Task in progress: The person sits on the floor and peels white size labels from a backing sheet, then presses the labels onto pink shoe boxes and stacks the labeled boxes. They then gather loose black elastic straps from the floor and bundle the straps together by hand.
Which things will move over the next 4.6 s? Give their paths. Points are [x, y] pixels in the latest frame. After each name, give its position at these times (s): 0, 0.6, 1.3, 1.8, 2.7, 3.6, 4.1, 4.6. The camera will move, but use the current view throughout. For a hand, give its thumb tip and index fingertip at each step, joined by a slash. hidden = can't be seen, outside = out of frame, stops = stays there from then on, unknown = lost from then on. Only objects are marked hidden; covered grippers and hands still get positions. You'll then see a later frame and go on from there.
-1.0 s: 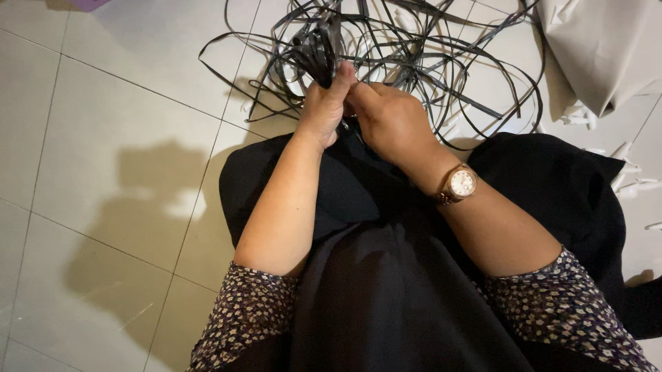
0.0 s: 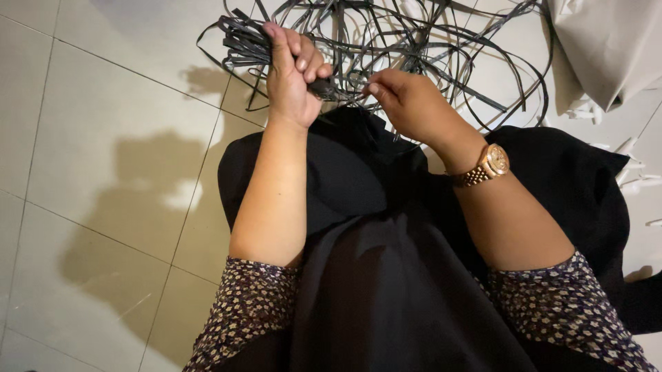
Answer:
bundle of black elastic straps: [288, 64] [309, 57] [360, 82] [339, 74] [295, 69] [355, 85] [350, 81] [347, 81]
left hand: [264, 25]/[295, 50] [338, 46]/[328, 68] [383, 106]/[374, 88] [357, 71]/[366, 79] [289, 39]/[311, 63] [380, 105]/[374, 95] [375, 95]/[374, 68] [371, 87]/[371, 88]
right hand: [370, 90]/[369, 88] [376, 112]/[373, 106] [387, 66]/[376, 51] [377, 71]/[366, 46] [349, 109]/[343, 100] [377, 84]/[377, 71] [373, 60]/[369, 60] [364, 58]/[360, 54]

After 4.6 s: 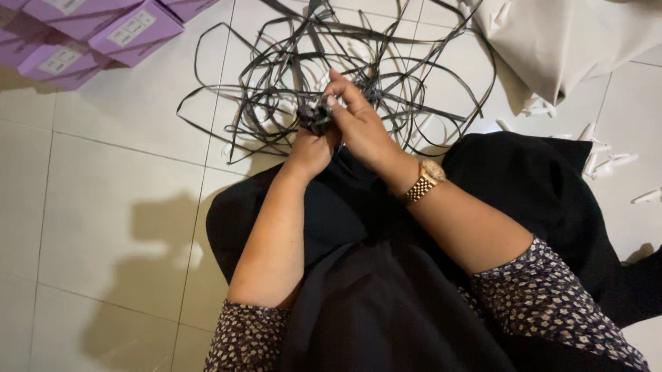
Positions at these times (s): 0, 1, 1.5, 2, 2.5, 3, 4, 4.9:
bundle of black elastic straps: [317, 119] [319, 118] [286, 119] [281, 121] [306, 115] [315, 114] [297, 120] [271, 118]
left hand: [341, 120]/[342, 120] [348, 130]/[350, 112] [288, 96]/[309, 122] [264, 94]/[292, 104] [317, 98]/[336, 109] [336, 106]/[339, 122] [296, 95]/[325, 109] [259, 87]/[281, 106]
right hand: [326, 97]/[322, 94] [315, 135]/[309, 102] [310, 153]/[315, 93] [317, 143]/[315, 116] [337, 142]/[335, 135] [347, 137]/[338, 126] [330, 131]/[325, 105] [353, 131]/[351, 132]

